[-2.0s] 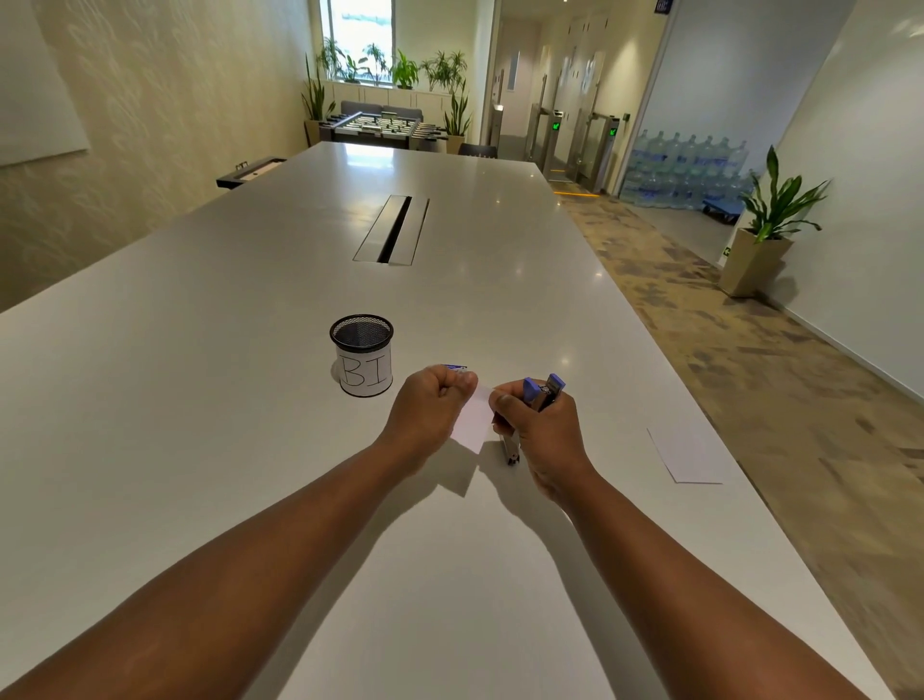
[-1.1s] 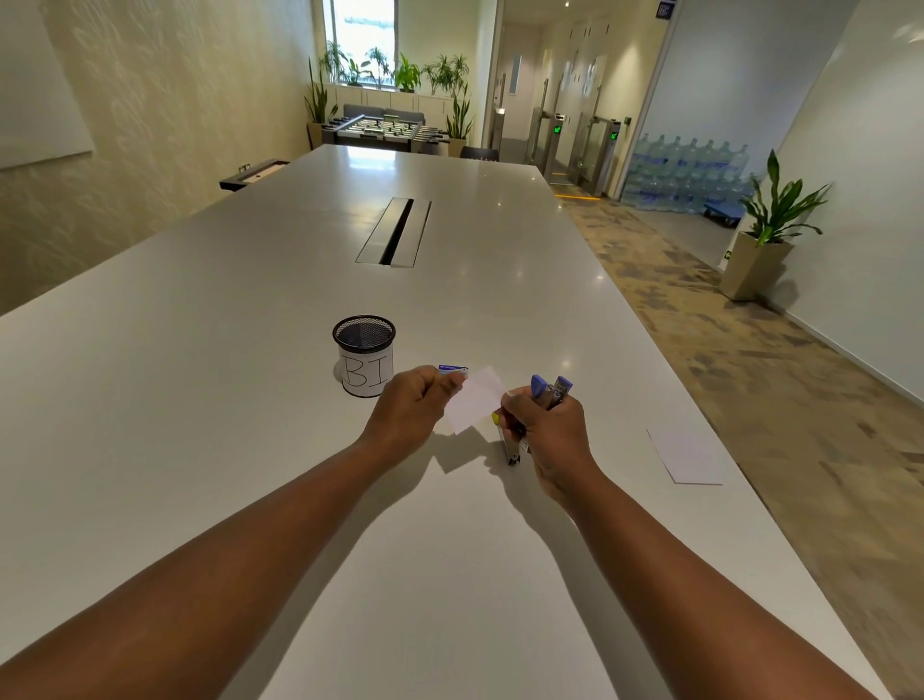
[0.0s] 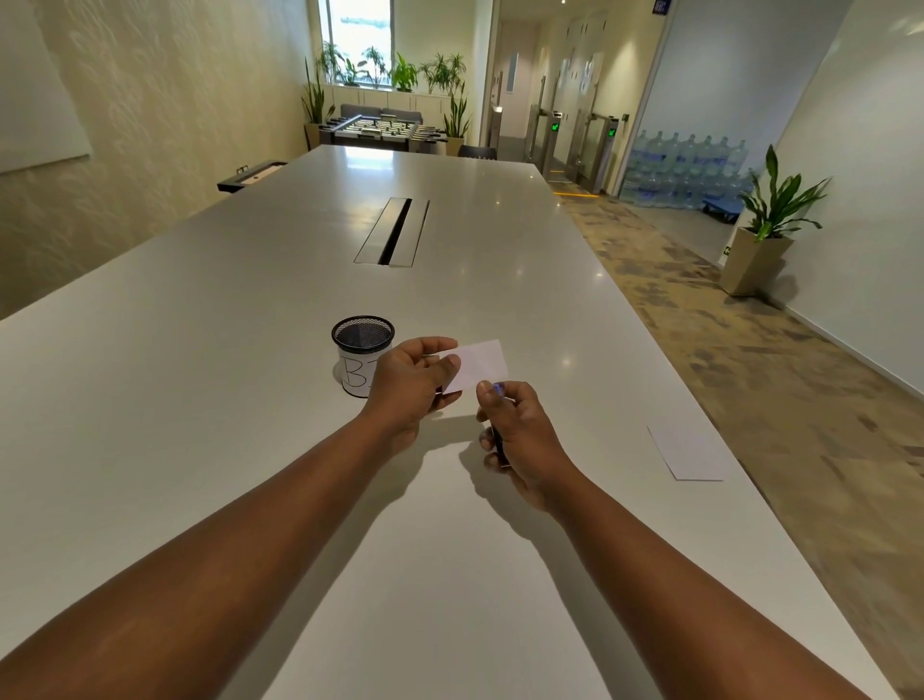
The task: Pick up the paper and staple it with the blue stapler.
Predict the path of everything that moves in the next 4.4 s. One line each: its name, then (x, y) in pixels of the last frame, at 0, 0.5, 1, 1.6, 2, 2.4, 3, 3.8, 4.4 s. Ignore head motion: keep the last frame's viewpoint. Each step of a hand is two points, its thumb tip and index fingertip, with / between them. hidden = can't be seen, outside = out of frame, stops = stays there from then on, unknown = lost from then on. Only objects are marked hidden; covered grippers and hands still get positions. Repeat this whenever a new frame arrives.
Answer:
blue stapler: (500, 427) (491, 420) (486, 420) (494, 416) (542, 400) (556, 423) hidden hidden hidden
left hand: (454, 360)/(454, 348) (458, 371)/(458, 366) (458, 374)/(458, 368) (451, 364)/(451, 360) (447, 365)/(448, 359) (443, 368)/(444, 362) (453, 366)/(454, 359) (469, 366)/(467, 350) (455, 352)/(463, 345)
right hand: (479, 383)/(484, 396) (473, 384)/(469, 385) (471, 381)/(467, 383) (472, 394)/(477, 392) (526, 401)/(542, 402) (546, 423)/(572, 438) (501, 403)/(524, 355) (483, 378)/(484, 380) (499, 365)/(490, 354)

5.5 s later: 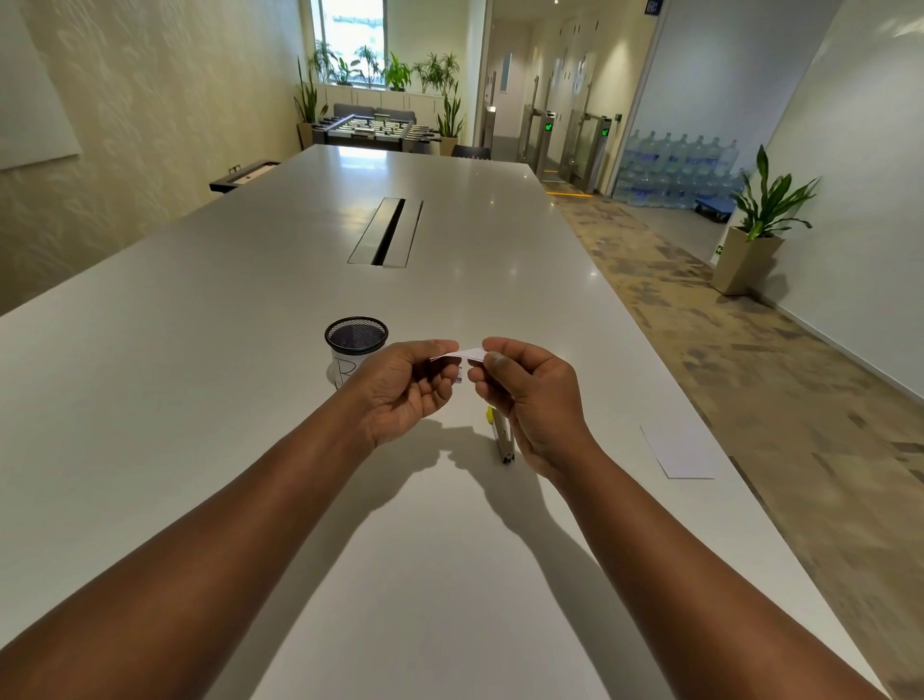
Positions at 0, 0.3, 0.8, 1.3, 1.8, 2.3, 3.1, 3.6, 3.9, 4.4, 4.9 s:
small white paper slip: (465, 354) (464, 353) (465, 353) (463, 356) (462, 355) (465, 357) (468, 361) (466, 366) (463, 369) (464, 367) (467, 377)
left hand: (452, 352)/(457, 355) (449, 343)/(453, 345) (448, 341)/(447, 341) (445, 351)/(454, 353) (443, 345)/(449, 344) (443, 350)/(450, 351) (466, 375)/(444, 353) (467, 364)/(433, 351) (471, 389)/(447, 353) (469, 381)/(447, 359) (459, 358)/(446, 362)
right hand: (490, 358)/(484, 349) (493, 360)/(485, 355) (493, 361)/(486, 356) (492, 360)/(486, 349) (493, 362)/(488, 355) (494, 360)/(489, 354) (491, 378)/(483, 366) (487, 387)/(476, 380) (491, 385)/(486, 367) (491, 383)/(502, 345) (487, 387)/(492, 352)

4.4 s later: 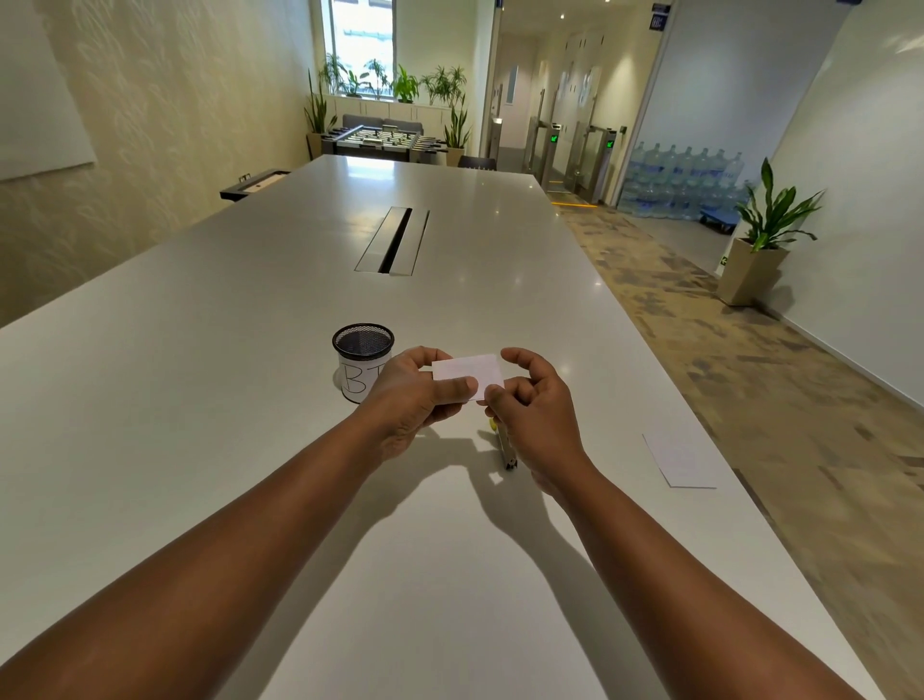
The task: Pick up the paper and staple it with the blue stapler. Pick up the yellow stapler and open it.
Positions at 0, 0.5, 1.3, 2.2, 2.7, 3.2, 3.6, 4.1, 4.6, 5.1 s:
small white paper slip: (468, 374) (471, 383) (468, 378) (447, 384) (382, 323) hidden hidden hidden hidden hidden
yellow stapler: (505, 445) (505, 445) (505, 445) (505, 445) (505, 445) (505, 445) (505, 445) (505, 445) (484, 431) (460, 432)
left hand: (473, 387)/(452, 365) (463, 365)/(450, 369) (466, 380)/(453, 368) (363, 427)/(373, 432) (306, 411)/(309, 402) (300, 406)/(304, 389) (313, 414)/(319, 414) (416, 441)/(420, 440) (440, 442)/(447, 439) (441, 440)/(443, 404)
right hand: (495, 389)/(505, 353) (490, 393)/(495, 359) (490, 394)/(491, 367) (475, 388)/(465, 382) (412, 325)/(398, 327) (386, 334)/(376, 338) (446, 359)/(432, 357) (500, 428)/(499, 426) (493, 450)/(490, 417) (468, 443)/(473, 427)

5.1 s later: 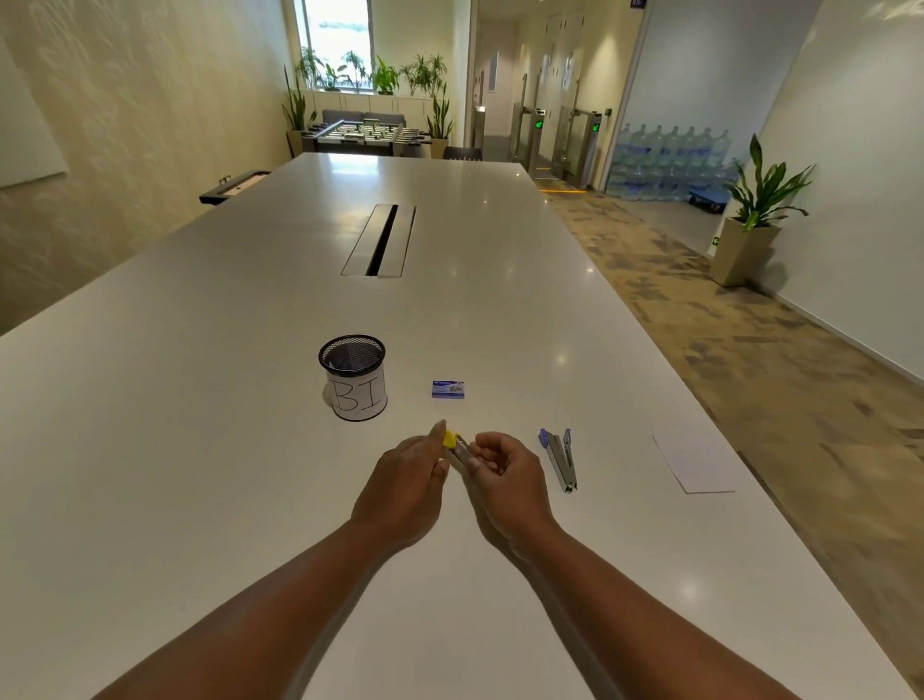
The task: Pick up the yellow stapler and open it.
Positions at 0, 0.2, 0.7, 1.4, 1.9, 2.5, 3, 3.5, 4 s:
yellow stapler: (461, 452) (463, 457) (458, 460) (458, 463) (468, 465) (460, 468) (470, 474) (470, 484) (469, 487)
left hand: (440, 458)/(441, 418) (444, 451)/(449, 433) (443, 446)/(438, 467) (446, 451)/(436, 467) (433, 445)/(446, 449) (411, 436)/(425, 430) (420, 436)/(422, 417) (443, 441)/(446, 416) (445, 444)/(449, 408)
right hand: (470, 460)/(474, 443) (474, 456)/(467, 445) (455, 445)/(456, 472) (467, 444)/(462, 473) (471, 446)/(479, 466) (470, 465)/(488, 467) (478, 486)/(480, 478) (469, 474)/(471, 463) (465, 467)/(463, 445)

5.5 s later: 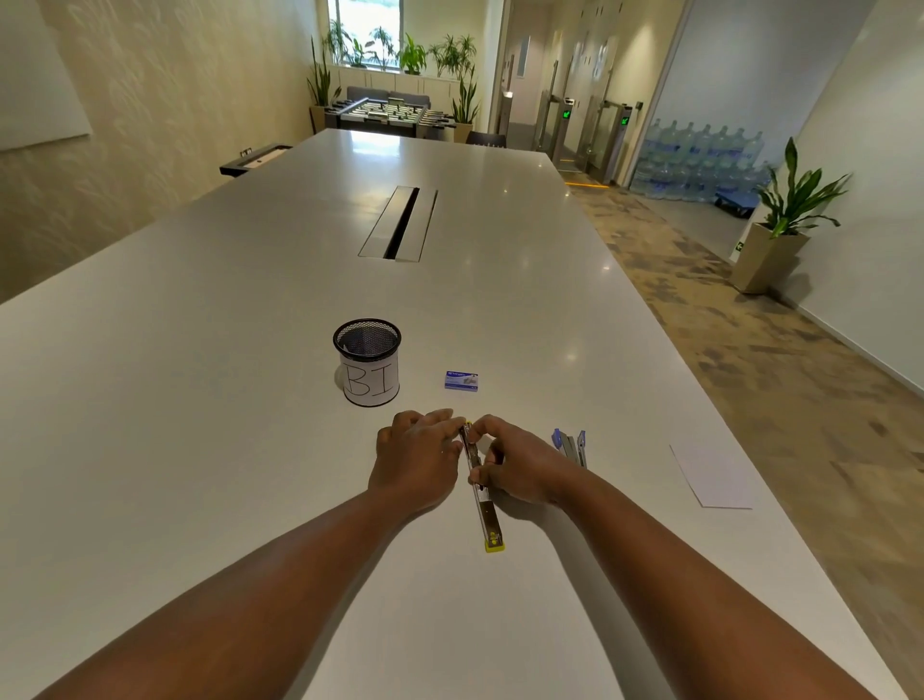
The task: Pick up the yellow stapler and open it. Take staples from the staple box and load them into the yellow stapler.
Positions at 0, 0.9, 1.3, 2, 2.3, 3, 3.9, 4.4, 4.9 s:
left hand: (454, 439)/(459, 412) (454, 440)/(461, 415) (456, 440)/(462, 416) (442, 412)/(445, 381) (457, 388)/(454, 364) (463, 387)/(470, 375) stops
right hand: (471, 474)/(468, 442) (469, 474)/(470, 438) (470, 474)/(470, 452) (500, 415)/(496, 397) (477, 400)/(491, 368) (477, 392)/(474, 380) (484, 383)/(490, 393) (482, 389)/(487, 397) (498, 389)/(491, 386)

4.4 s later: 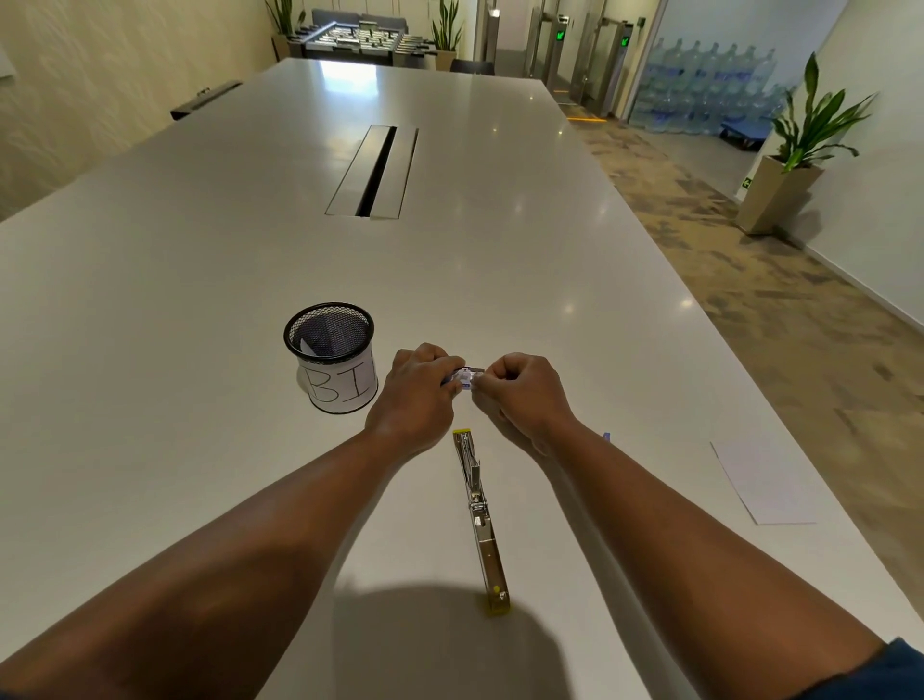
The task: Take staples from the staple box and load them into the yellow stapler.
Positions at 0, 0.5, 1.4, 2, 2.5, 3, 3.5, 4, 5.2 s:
short strip of staples: hidden (476, 401) (476, 401) (478, 398) (469, 406) (466, 430) (449, 441) (453, 446) (476, 466)
left hand: (455, 377)/(462, 359) (456, 377)/(463, 358) (460, 376)/(467, 359) (459, 376)/(464, 357) (458, 399)/(472, 382) (459, 432)/(470, 437) (444, 428)/(451, 442) (454, 452)/(448, 460) (473, 467)/(482, 467)
right hand: (482, 383)/(487, 393) (501, 381)/(492, 378) (476, 377)/(478, 374) (480, 400)/(479, 398) (480, 409)/(474, 417) (482, 429)/(468, 440) (463, 505)/(480, 467) (456, 509)/(473, 490) (462, 503)/(475, 485)

